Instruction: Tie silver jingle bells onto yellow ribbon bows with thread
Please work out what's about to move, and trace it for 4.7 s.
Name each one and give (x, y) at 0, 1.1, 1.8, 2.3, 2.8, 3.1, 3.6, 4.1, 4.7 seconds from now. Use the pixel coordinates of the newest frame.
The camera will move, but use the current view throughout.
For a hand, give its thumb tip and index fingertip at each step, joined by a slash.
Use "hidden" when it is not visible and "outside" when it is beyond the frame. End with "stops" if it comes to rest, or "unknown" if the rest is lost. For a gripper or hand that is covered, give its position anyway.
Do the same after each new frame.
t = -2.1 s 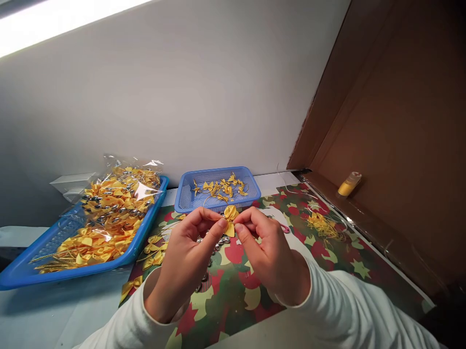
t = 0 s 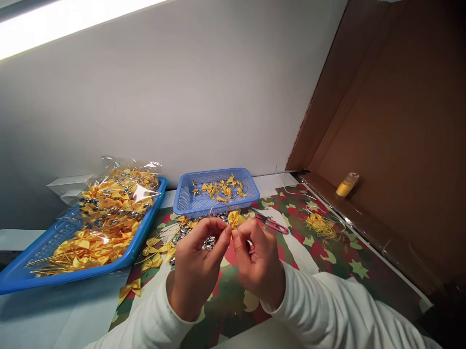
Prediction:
yellow ribbon bow with silver bell: (234, 220) (224, 213) (226, 211) (230, 222) (239, 231) (241, 235) (232, 220) (230, 222) (231, 231)
needle with yellow thread: hidden hidden hidden (233, 211) (276, 174) (277, 173) (238, 213) (239, 221) (236, 230)
left hand: (227, 229)/(227, 231) (219, 220)/(217, 224) (220, 218)/(219, 221) (229, 225)/(228, 228) (233, 231)/(233, 240) (236, 231)/(234, 240) (225, 223)/(224, 226) (226, 227)/(222, 226) (225, 235)/(228, 232)
right hand: (238, 235)/(241, 248) (231, 234)/(244, 252) (228, 224)/(229, 237) (236, 215)/(235, 216) (272, 178)/(270, 181) (272, 177)/(270, 183) (239, 212)/(248, 215) (247, 225)/(272, 220) (240, 231)/(240, 233)

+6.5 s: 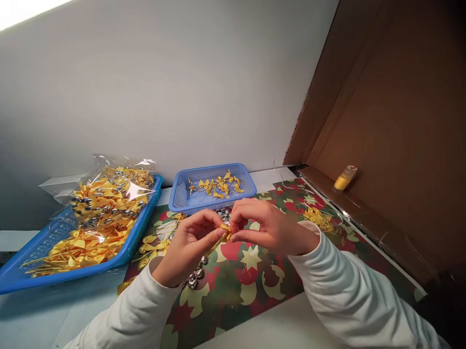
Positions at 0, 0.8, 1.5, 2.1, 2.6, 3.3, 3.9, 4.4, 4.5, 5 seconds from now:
yellow ribbon bow with silver bell: (225, 231) (222, 224) (220, 225) (218, 221) (219, 224) (222, 225) (218, 222) (219, 225) (219, 225) (224, 228)
needle with yellow thread: (229, 234) (229, 224) (226, 227) (223, 222) (223, 223) (224, 224) (220, 228) (221, 227) (221, 227) (226, 224)
left hand: (228, 228)/(222, 232) (223, 222)/(217, 223) (224, 222)/(217, 224) (225, 217)/(218, 221) (216, 222)/(215, 221) (224, 218)/(219, 225) (221, 217)/(216, 220) (225, 220)/(217, 220) (225, 218)/(218, 221) (231, 222)/(224, 231)
right hand: (228, 239)/(237, 239) (228, 229)/(234, 229) (225, 231)/(230, 231) (220, 225)/(229, 226) (216, 227)/(225, 231) (225, 223)/(228, 227) (214, 231)/(227, 229) (219, 229)/(225, 233) (222, 227)/(226, 232) (225, 224)/(232, 225)

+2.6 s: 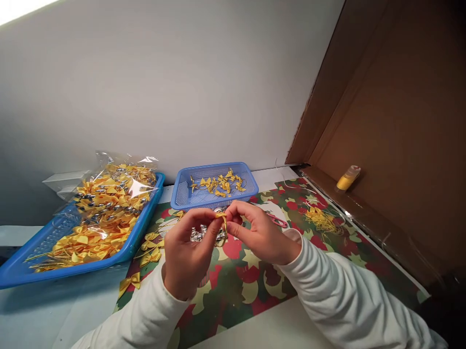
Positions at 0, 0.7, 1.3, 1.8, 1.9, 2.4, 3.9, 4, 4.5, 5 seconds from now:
yellow ribbon bow with silver bell: (222, 222) (224, 222) (221, 219) (222, 222) (222, 223) (227, 226) (216, 210) (219, 214) (232, 226) (240, 240)
needle with yellow thread: (226, 221) (227, 221) (223, 226) (224, 225) (224, 224) (229, 222) (211, 206) (210, 210) (243, 202) (292, 175)
left hand: (219, 220)/(218, 218) (228, 216)/(222, 223) (224, 215)/(219, 217) (228, 218)/(219, 218) (228, 216)/(220, 219) (234, 220)/(227, 229) (220, 206)/(213, 211) (223, 209)/(215, 217) (232, 219)/(224, 222) (241, 235)/(241, 236)
right hand: (219, 225)/(228, 229) (228, 221)/(231, 225) (217, 228)/(230, 227) (221, 227)/(228, 231) (225, 225)/(229, 230) (227, 222)/(235, 223) (248, 208)/(236, 201) (257, 212)/(243, 222) (258, 191)/(255, 183) (266, 188)/(261, 189)

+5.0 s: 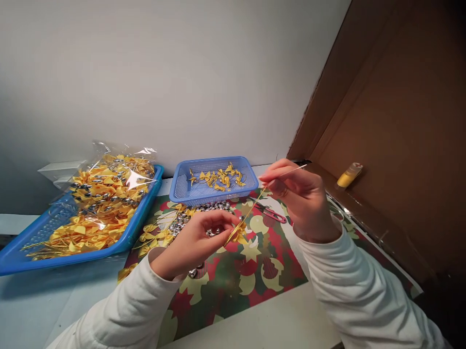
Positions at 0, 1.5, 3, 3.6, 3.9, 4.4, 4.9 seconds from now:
yellow ribbon bow with silver bell: (238, 234) (237, 252) (241, 263) (237, 268) (240, 272) (248, 269) (239, 268)
needle with yellow thread: (295, 169) (234, 214) (248, 241) (247, 245) (246, 256) (239, 258) (237, 257)
left hand: (239, 229)/(240, 230) (245, 255)/(240, 259) (234, 241)/(239, 249) (235, 261)/(235, 253) (242, 257)/(240, 269) (251, 263)/(247, 264) (238, 252)/(238, 265)
right hand: (267, 182)/(262, 182) (232, 215)/(237, 216) (253, 236)/(252, 232) (256, 241)/(254, 238) (251, 248)/(251, 245) (239, 258)/(243, 262) (237, 260)/(243, 260)

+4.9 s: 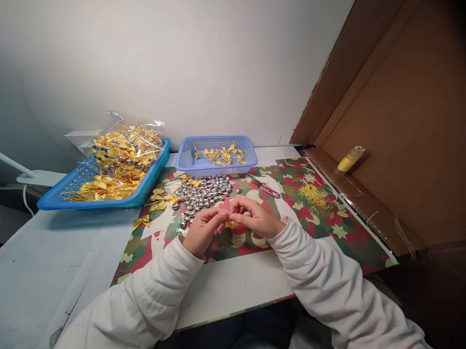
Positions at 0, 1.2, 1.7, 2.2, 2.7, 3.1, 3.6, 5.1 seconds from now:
yellow ribbon bow with silver bell: (230, 224) (218, 225) (213, 223) (213, 221) (213, 222) (222, 228) (233, 228) (233, 224)
left hand: (230, 211)/(230, 223) (221, 212)/(217, 224) (217, 209)/(211, 221) (217, 207)/(210, 221) (217, 209)/(212, 219) (226, 216)/(218, 224) (235, 213)/(231, 227) (232, 218)/(229, 227)
right hand: (228, 216)/(234, 219) (233, 207)/(238, 212) (232, 207)/(238, 213) (231, 207)/(237, 213) (231, 208)/(236, 214) (229, 207)/(233, 212) (227, 212)/(233, 216) (237, 212)/(234, 212)

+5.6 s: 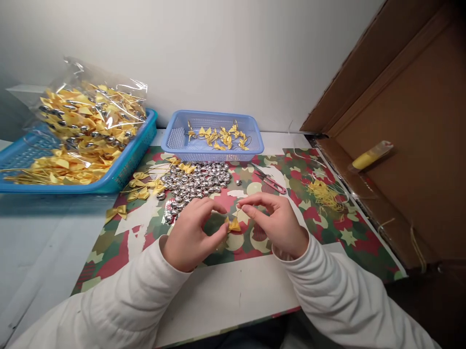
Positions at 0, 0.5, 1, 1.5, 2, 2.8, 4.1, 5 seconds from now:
needle with yellow thread: (237, 207) (240, 215) (242, 207) (248, 205) (246, 199) (244, 202) stops
left hand: (228, 221)/(226, 217) (238, 226)/(241, 222) (245, 225)/(244, 228) (242, 228)/(244, 214) (249, 205)/(243, 212) (246, 207)/(242, 215) (243, 204)/(241, 212) (245, 209)/(245, 218)
right hand: (243, 207)/(238, 207) (244, 217)/(238, 217) (244, 208)/(239, 208) (251, 204)/(246, 204) (247, 203)/(246, 197) (238, 230)/(239, 232) (232, 227)/(238, 226) (234, 221)/(238, 226)

